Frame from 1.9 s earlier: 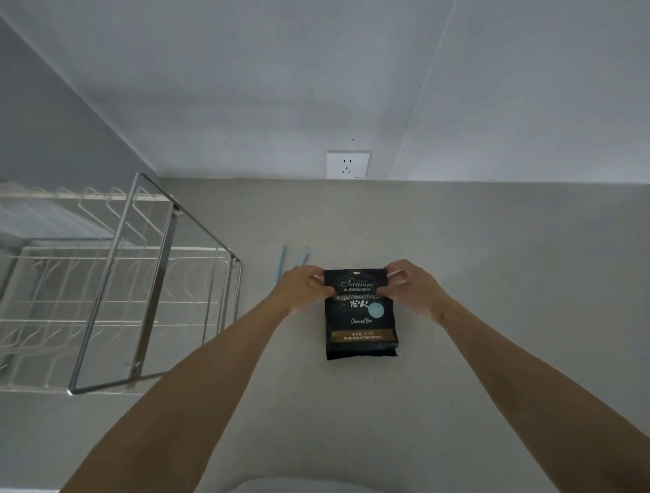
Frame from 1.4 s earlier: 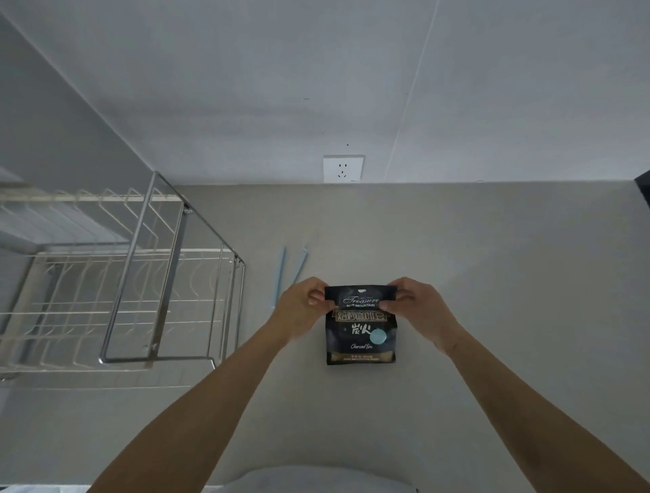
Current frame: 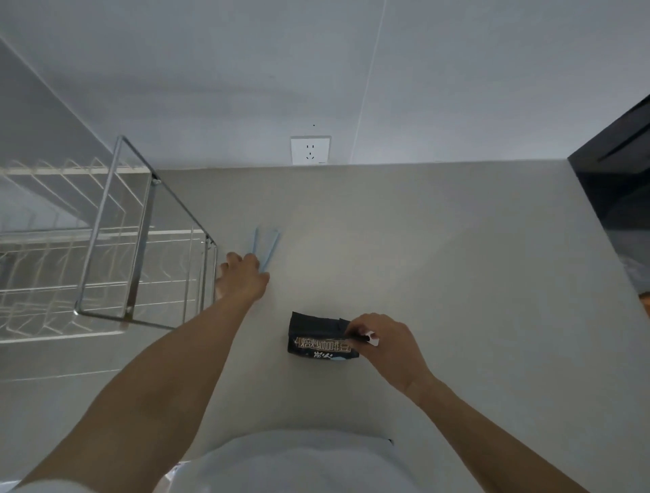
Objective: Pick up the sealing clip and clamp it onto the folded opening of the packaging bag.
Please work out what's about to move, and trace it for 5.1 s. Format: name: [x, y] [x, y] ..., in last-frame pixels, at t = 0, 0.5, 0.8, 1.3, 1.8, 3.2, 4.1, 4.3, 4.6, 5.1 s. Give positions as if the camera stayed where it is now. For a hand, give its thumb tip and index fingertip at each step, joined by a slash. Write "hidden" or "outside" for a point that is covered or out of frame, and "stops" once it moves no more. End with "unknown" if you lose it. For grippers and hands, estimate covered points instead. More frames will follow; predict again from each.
small black coffee bag: [323, 340] [323, 336] [324, 338] [324, 338] [323, 340] [334, 342] [349, 350] stops
light blue sealing clip: [262, 250] [270, 259] [250, 315] [269, 333] [315, 326] [332, 330] [354, 334] stops
left hand: [264, 273]/[253, 267] [259, 281]/[256, 280] [232, 346]/[232, 338] [239, 349]/[242, 345] [285, 330]/[288, 322] [312, 339]/[317, 324] [362, 336]/[355, 327] [361, 337]/[355, 329] [362, 335]/[357, 329] [363, 331]/[364, 326]
right hand: [351, 340]/[348, 336] [352, 337]/[349, 332] [350, 337]/[348, 331] [352, 337]/[348, 331] [357, 332]/[350, 326] [357, 340]/[360, 325] [365, 339]/[368, 329] [366, 341]/[368, 330] [374, 334]/[374, 331] [377, 328]/[374, 328]

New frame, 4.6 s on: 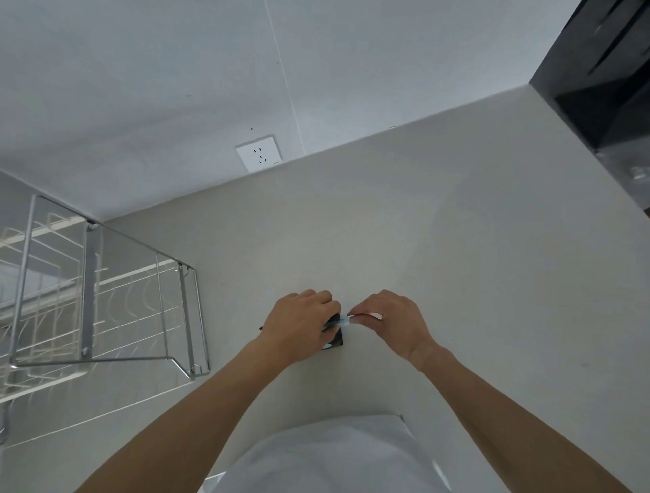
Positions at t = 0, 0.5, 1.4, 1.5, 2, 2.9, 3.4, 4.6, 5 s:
small black coffee bag: [333, 336] [333, 336] [328, 338] [325, 336] [309, 336] [321, 344] [315, 343] [298, 349] [289, 345]
light blue sealing clip: [337, 322] [338, 320] [332, 321] [332, 316] [310, 322] [317, 329] [314, 329] hidden hidden
left hand: [337, 320]/[333, 315] [337, 316]/[339, 311] [324, 327]/[330, 318] [331, 323]/[332, 311] [301, 321]/[303, 311] [322, 319]/[323, 324] [309, 334]/[305, 324] [284, 333]/[282, 328] [278, 334]/[271, 331]
right hand: [351, 316]/[352, 313] [353, 310]/[351, 310] [345, 310]/[341, 310] [345, 309]/[341, 306] [328, 329]/[323, 309] [328, 335]/[332, 329] [325, 334]/[323, 324] [285, 330]/[290, 329] [284, 327]/[279, 328]

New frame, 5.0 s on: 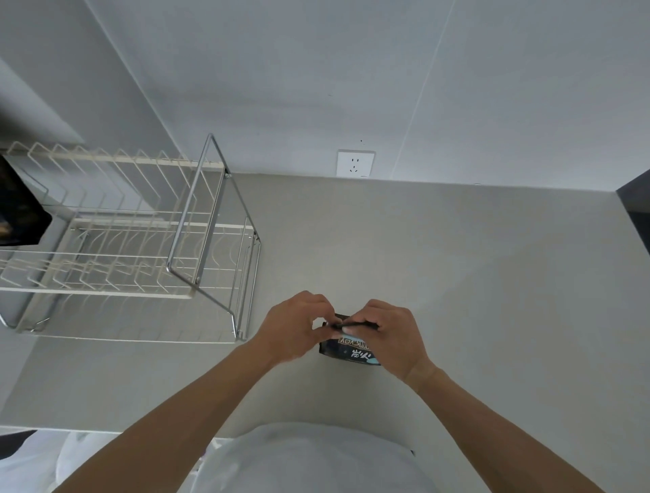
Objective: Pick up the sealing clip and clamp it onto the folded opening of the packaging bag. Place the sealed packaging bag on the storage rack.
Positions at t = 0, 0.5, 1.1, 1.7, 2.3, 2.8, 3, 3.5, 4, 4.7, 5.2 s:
small black coffee bag: [348, 345] [356, 343] [372, 348] [359, 341] [352, 338] [343, 300] [253, 249] outside [42, 202] [91, 197] [94, 191]
light blue sealing clip: hidden [350, 329] [358, 330] [366, 330] [354, 329] [343, 281] [246, 213] outside [27, 181] [78, 170] [82, 163]
left hand: [341, 330]/[333, 325] [338, 327]/[335, 323] [372, 325]/[373, 324] [346, 326]/[353, 317] [327, 322]/[330, 320] [290, 253]/[298, 255] [169, 172]/[195, 175] outside outside [48, 169]/[52, 160] [49, 157]/[43, 154]
right hand: [349, 326]/[345, 325] [366, 332]/[365, 325] [382, 336]/[383, 327] [383, 334]/[383, 325] [379, 329]/[384, 326] [386, 273]/[391, 259] [314, 202]/[325, 185] outside [67, 168]/[79, 173] [110, 160]/[126, 160] [111, 152]/[136, 154]

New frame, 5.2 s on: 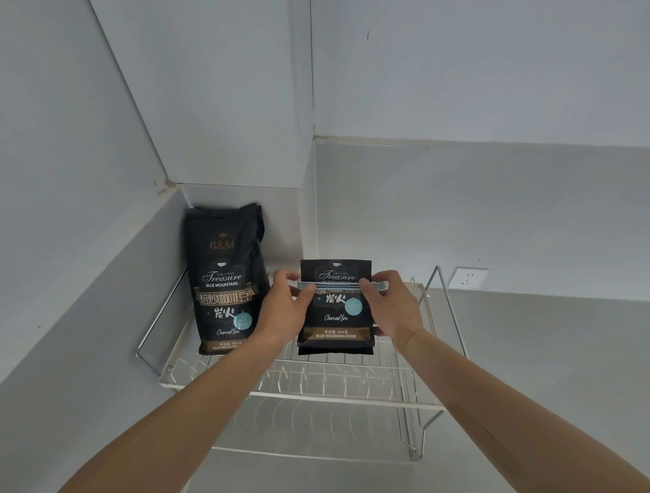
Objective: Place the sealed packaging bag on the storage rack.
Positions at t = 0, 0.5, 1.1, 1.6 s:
left hand: [311, 280]/[300, 277] [313, 311]/[298, 289] stops
right hand: [361, 277]/[371, 278] [348, 314]/[370, 285] [345, 312]/[369, 285] [360, 314]/[367, 291]

